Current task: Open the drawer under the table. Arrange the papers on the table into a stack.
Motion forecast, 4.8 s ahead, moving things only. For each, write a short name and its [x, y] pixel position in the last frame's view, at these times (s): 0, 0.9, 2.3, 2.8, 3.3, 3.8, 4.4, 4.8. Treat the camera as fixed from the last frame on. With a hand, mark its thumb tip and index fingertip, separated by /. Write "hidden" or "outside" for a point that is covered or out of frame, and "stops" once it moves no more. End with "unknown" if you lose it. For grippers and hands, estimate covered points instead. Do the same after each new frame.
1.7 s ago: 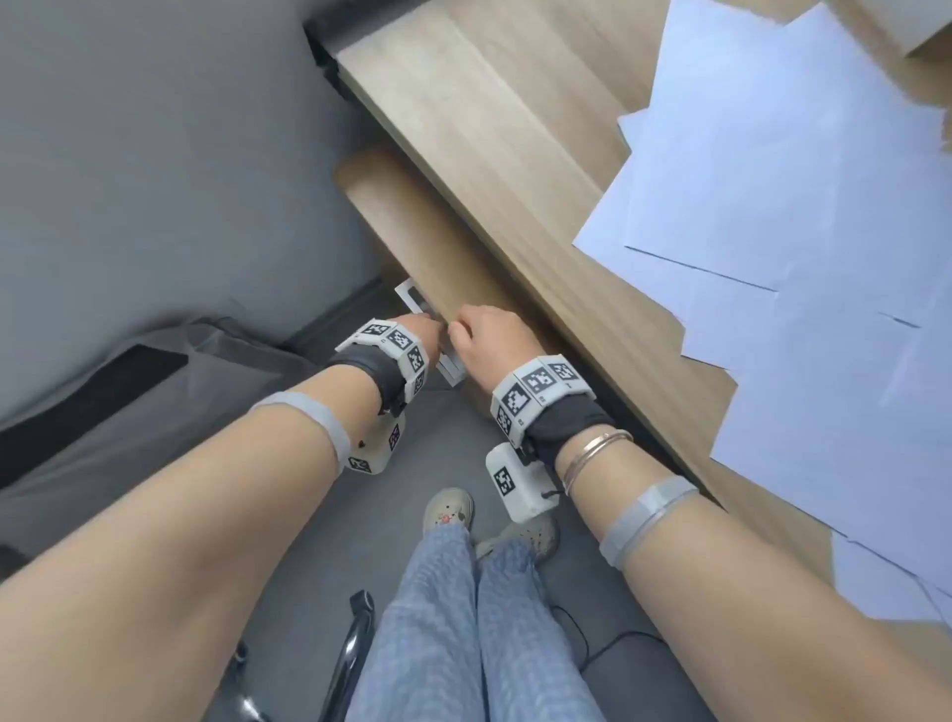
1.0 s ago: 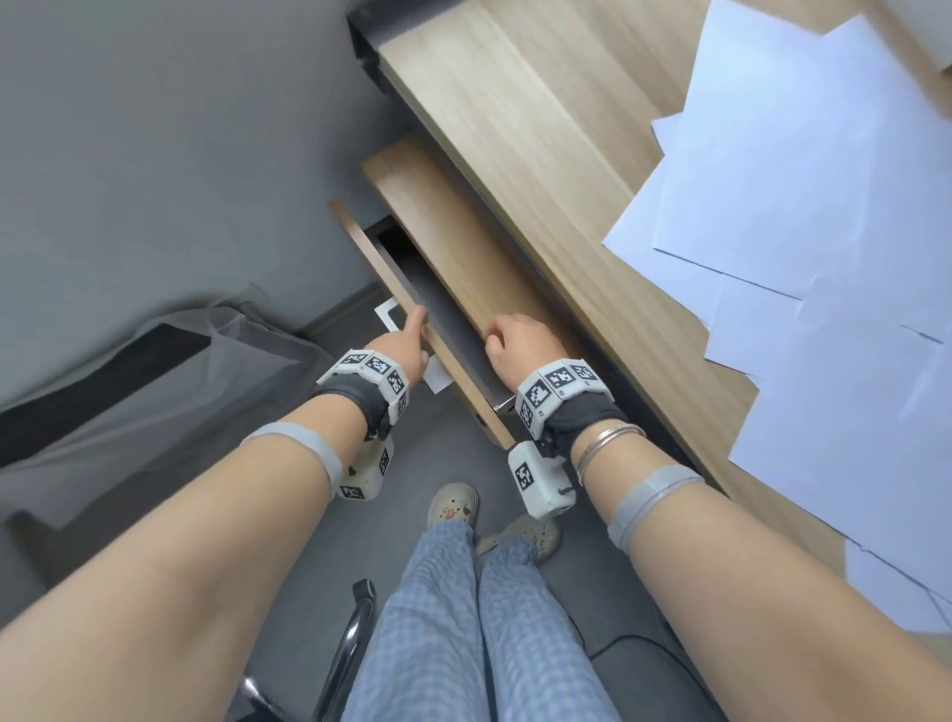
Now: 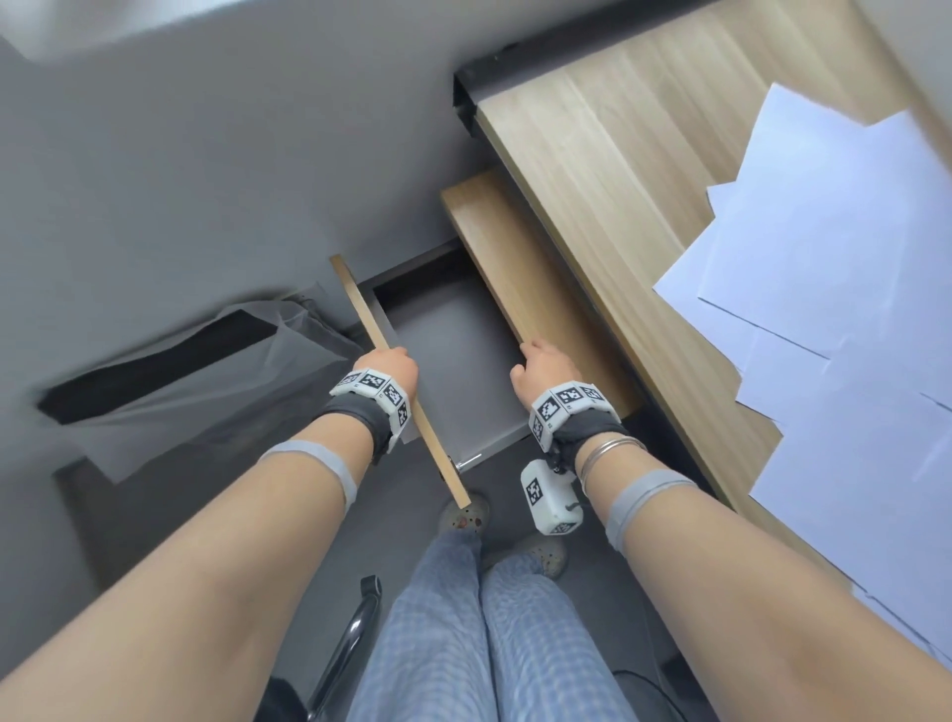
wood-fronted gray drawer: [439, 365] [407, 392] [404, 427] [404, 427] hidden hidden hidden hidden
white paper sheet / growing stack: [870, 469] [870, 469] [870, 469] [870, 469] [870, 469] [879, 452] [938, 450] [921, 459]
left hand: [396, 390]/[397, 377] [303, 428]/[294, 430] [562, 300]/[541, 315] [853, 342]/[815, 347] outside outside outside outside
right hand: [525, 364]/[524, 347] [522, 367]/[522, 351] [673, 326]/[640, 334] outside/[934, 421] outside outside outside outside

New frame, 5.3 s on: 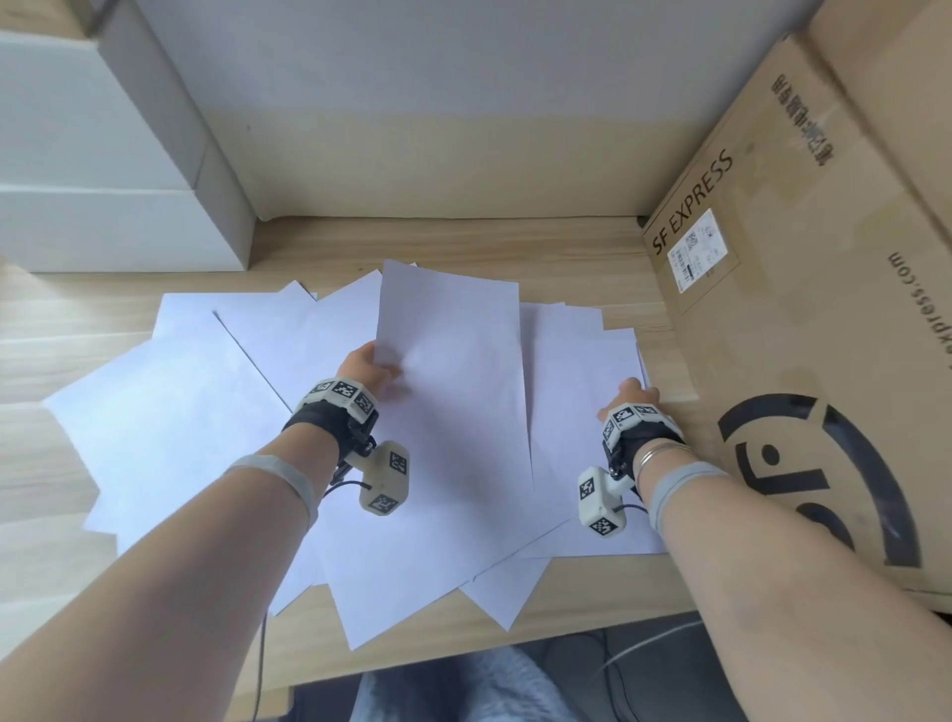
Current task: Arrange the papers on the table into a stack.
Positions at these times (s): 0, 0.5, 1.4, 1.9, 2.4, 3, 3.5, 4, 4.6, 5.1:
white paper sheet / growing stack: [454, 384] [432, 387] [379, 419] [391, 409] [414, 409] [423, 429] [416, 428] [407, 426] [359, 414] [412, 422]
white paper sheet: [424, 558] [424, 558] [442, 530] [499, 441] [524, 447] [526, 472] [526, 448] [555, 397] [440, 412] hidden
left hand: [397, 373]/[397, 354] [373, 376]/[379, 356] [307, 412]/[313, 391] [325, 394]/[331, 377] [354, 387]/[360, 371] [364, 402]/[369, 385] [354, 404]/[360, 390] [343, 407]/[337, 390] [360, 394]/[348, 390] [358, 408]/[352, 391]
right hand: [608, 411]/[624, 393] [538, 419]/[545, 408] [495, 442]/[509, 400] [538, 345]/[516, 316] [576, 409]/[602, 387] [584, 417]/[621, 378] [578, 409]/[577, 379] [622, 344]/[599, 311] [515, 364]/[508, 344] [517, 377]/[512, 361]

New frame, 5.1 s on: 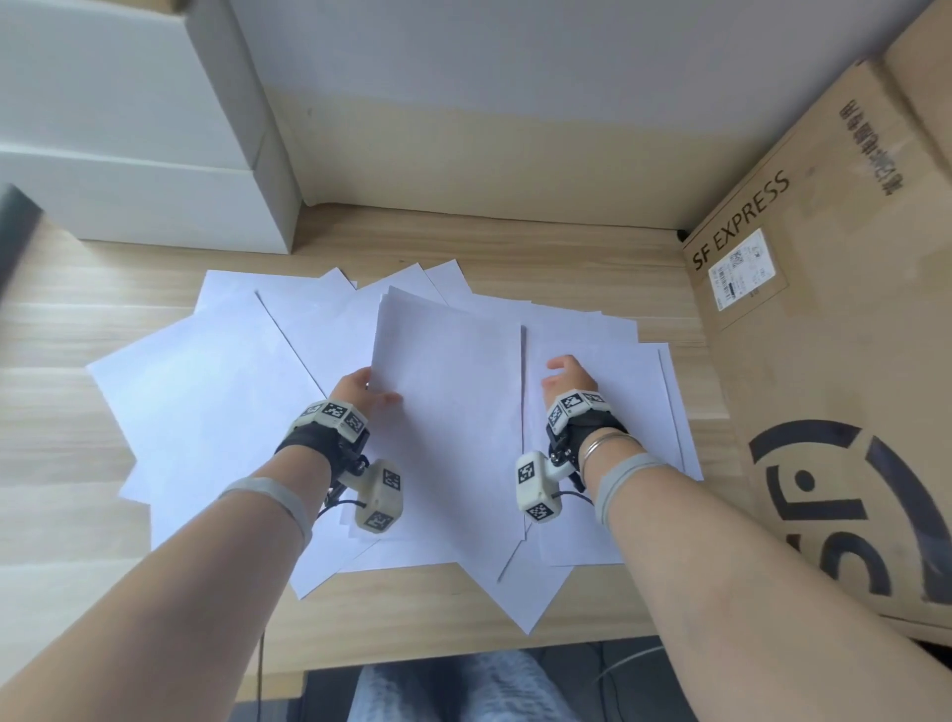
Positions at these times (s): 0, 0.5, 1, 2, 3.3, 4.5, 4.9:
white paper sheet / growing stack: [443, 417] [461, 419] [465, 425] [455, 419] [393, 400] [383, 401] [411, 416]
white paper sheet: [607, 439] [605, 450] [611, 438] [469, 412] hidden hidden hidden
white paper sheet: hidden hidden hidden hidden [502, 400] [494, 366] [525, 381]
left hand: [395, 399]/[388, 382] [413, 399]/[404, 383] [417, 401]/[405, 388] [401, 393]/[386, 391] [337, 389]/[334, 376] [325, 391]/[319, 374] [356, 401]/[349, 384]
right hand: [555, 382]/[549, 364] [642, 432]/[672, 419] [679, 421]/[681, 416] [542, 391]/[539, 396] [492, 370]/[489, 348] [556, 349]/[550, 340] [543, 358]/[579, 360]

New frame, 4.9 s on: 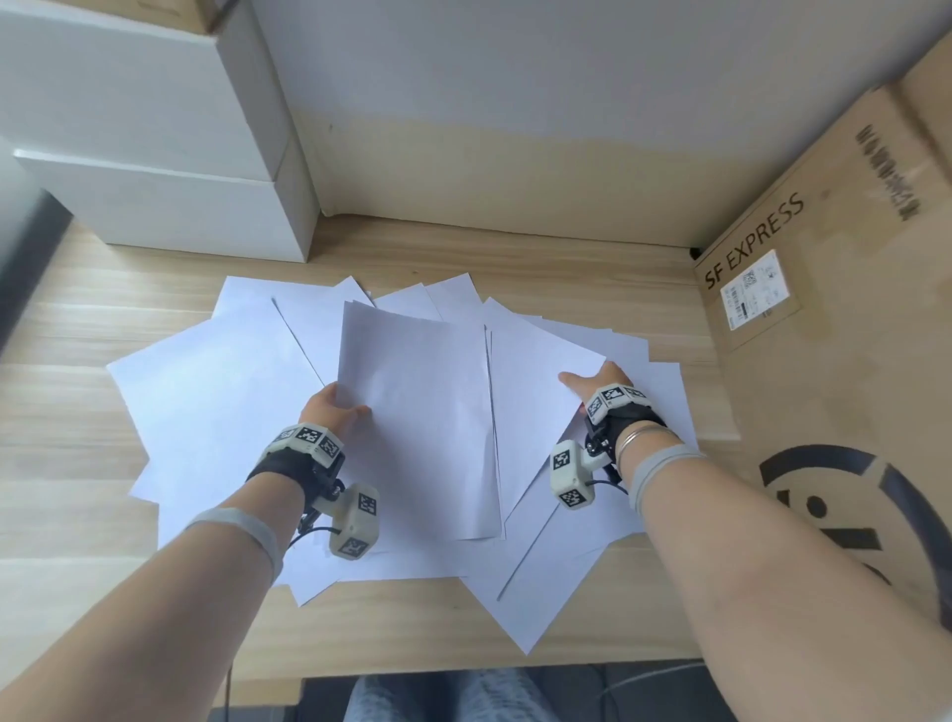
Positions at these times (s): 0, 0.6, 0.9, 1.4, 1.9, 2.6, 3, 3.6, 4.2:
white paper sheet / growing stack: [418, 426] [414, 431] [409, 429] [392, 431] [419, 426] [388, 422] [404, 409] [420, 397] [423, 401]
white paper sheet: [533, 395] [543, 386] [561, 370] [536, 378] [430, 418] hidden hidden hidden hidden
white paper sheet: hidden hidden hidden hidden hidden [518, 430] [518, 430] [531, 412] [535, 417]
left hand: [364, 409]/[358, 392] [360, 414]/[353, 396] [353, 413]/[347, 397] [336, 413]/[334, 397] [359, 405]/[342, 396] [332, 412]/[327, 393] [348, 396]/[343, 380] [364, 387]/[357, 373] [369, 389]/[363, 374]
right hand: [551, 372]/[587, 376] [581, 391]/[583, 377] [624, 367]/[617, 358] [598, 359]/[590, 352] [490, 403]/[495, 398] [551, 394]/[532, 390] [549, 363]/[551, 338] [549, 360]/[561, 329] [553, 360]/[558, 337]

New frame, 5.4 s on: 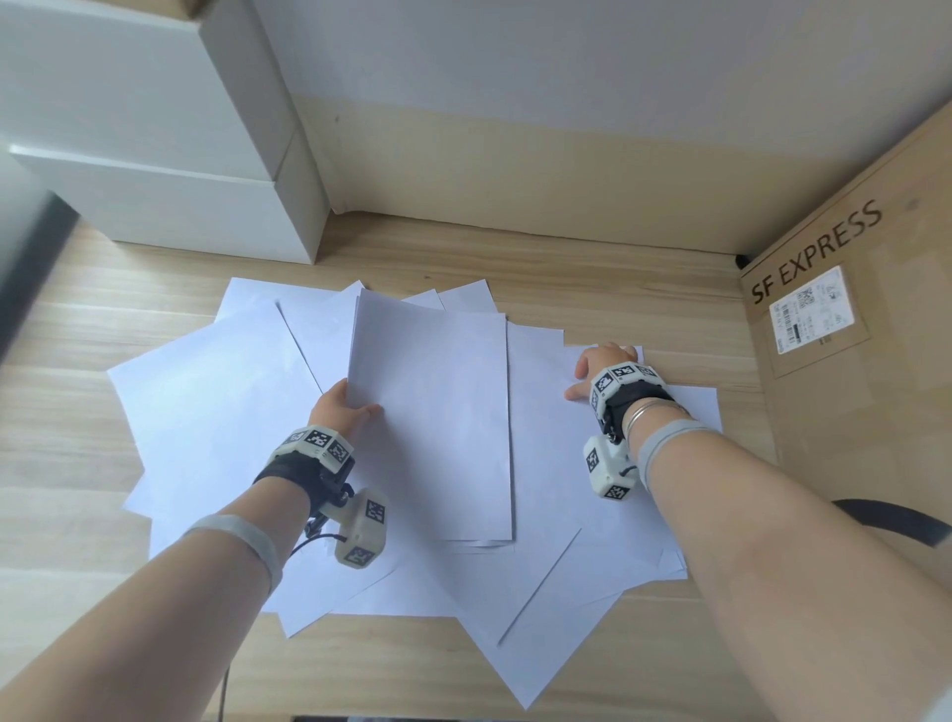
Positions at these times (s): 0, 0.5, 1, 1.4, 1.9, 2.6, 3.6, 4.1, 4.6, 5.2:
white paper sheet / growing stack: [431, 421] [434, 424] [428, 424] [419, 440] [397, 452] [393, 458] [393, 462] [396, 465] [380, 463] [418, 431]
white paper sheet: [553, 447] [555, 446] [565, 440] [603, 410] [530, 403] [406, 443] hidden hidden hidden hidden
white paper sheet: hidden hidden hidden [532, 527] [532, 527] [532, 527] [541, 438] [565, 398] [507, 400] [418, 423]
left hand: [375, 408]/[369, 391] [377, 411]/[372, 392] [373, 413]/[369, 395] [365, 427]/[360, 407] [352, 429]/[344, 417] [336, 436]/[324, 418] [331, 442]/[320, 422] [327, 446]/[316, 427] [336, 432]/[323, 417] [364, 422]/[358, 390]
right hand: [568, 397]/[576, 380] [569, 396]/[587, 358] [593, 370]/[592, 361] [666, 342]/[664, 343] [625, 366]/[615, 364] [505, 427]/[509, 409] [612, 393]/[603, 382] [667, 376]/[665, 357] [599, 385]/[590, 374] [485, 421]/[510, 392]

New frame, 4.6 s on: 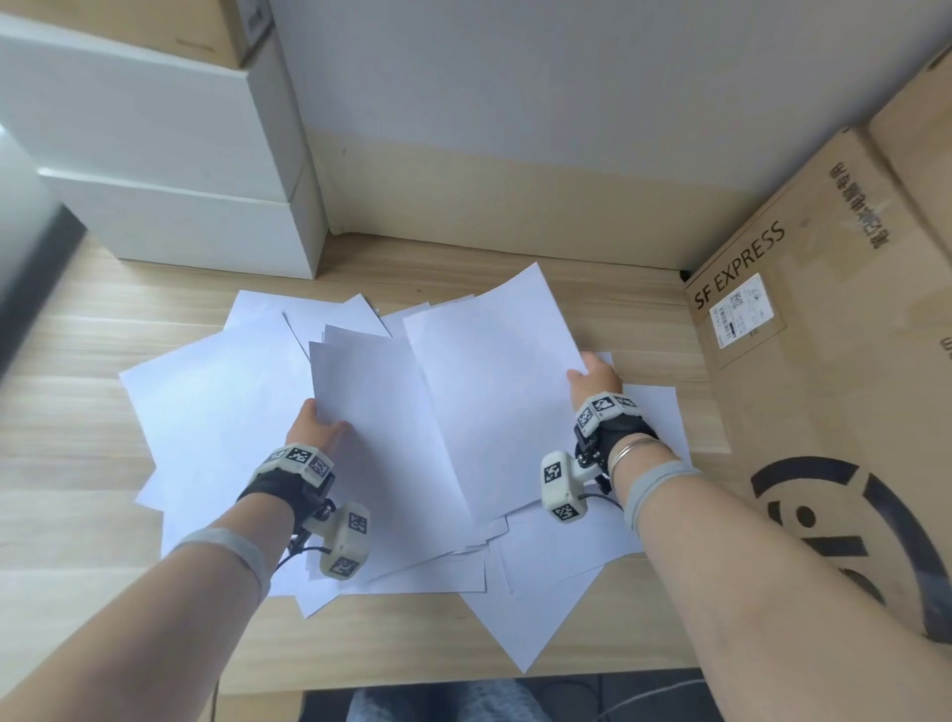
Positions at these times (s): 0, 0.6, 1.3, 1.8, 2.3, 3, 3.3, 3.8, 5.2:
white paper sheet / growing stack: [384, 454] [421, 420] [439, 329] [436, 338] [437, 331] [445, 371] [426, 404] [427, 406] [430, 413]
white paper sheet: [498, 390] [422, 411] hidden hidden hidden hidden hidden hidden hidden
left hand: [344, 425]/[329, 414] [374, 411]/[368, 383] [394, 321]/[368, 283] [389, 350]/[372, 319] [393, 362]/[380, 331] [405, 386]/[398, 381] [380, 409]/[376, 409] [383, 412]/[381, 413] [387, 419]/[381, 416]
right hand: [577, 372]/[568, 365] [480, 410]/[499, 385] [493, 322]/[505, 302] [483, 332]/[499, 313] [484, 353]/[497, 333] [490, 378]/[498, 365] [565, 402]/[560, 394] [577, 427]/[576, 379] [570, 424]/[580, 375]

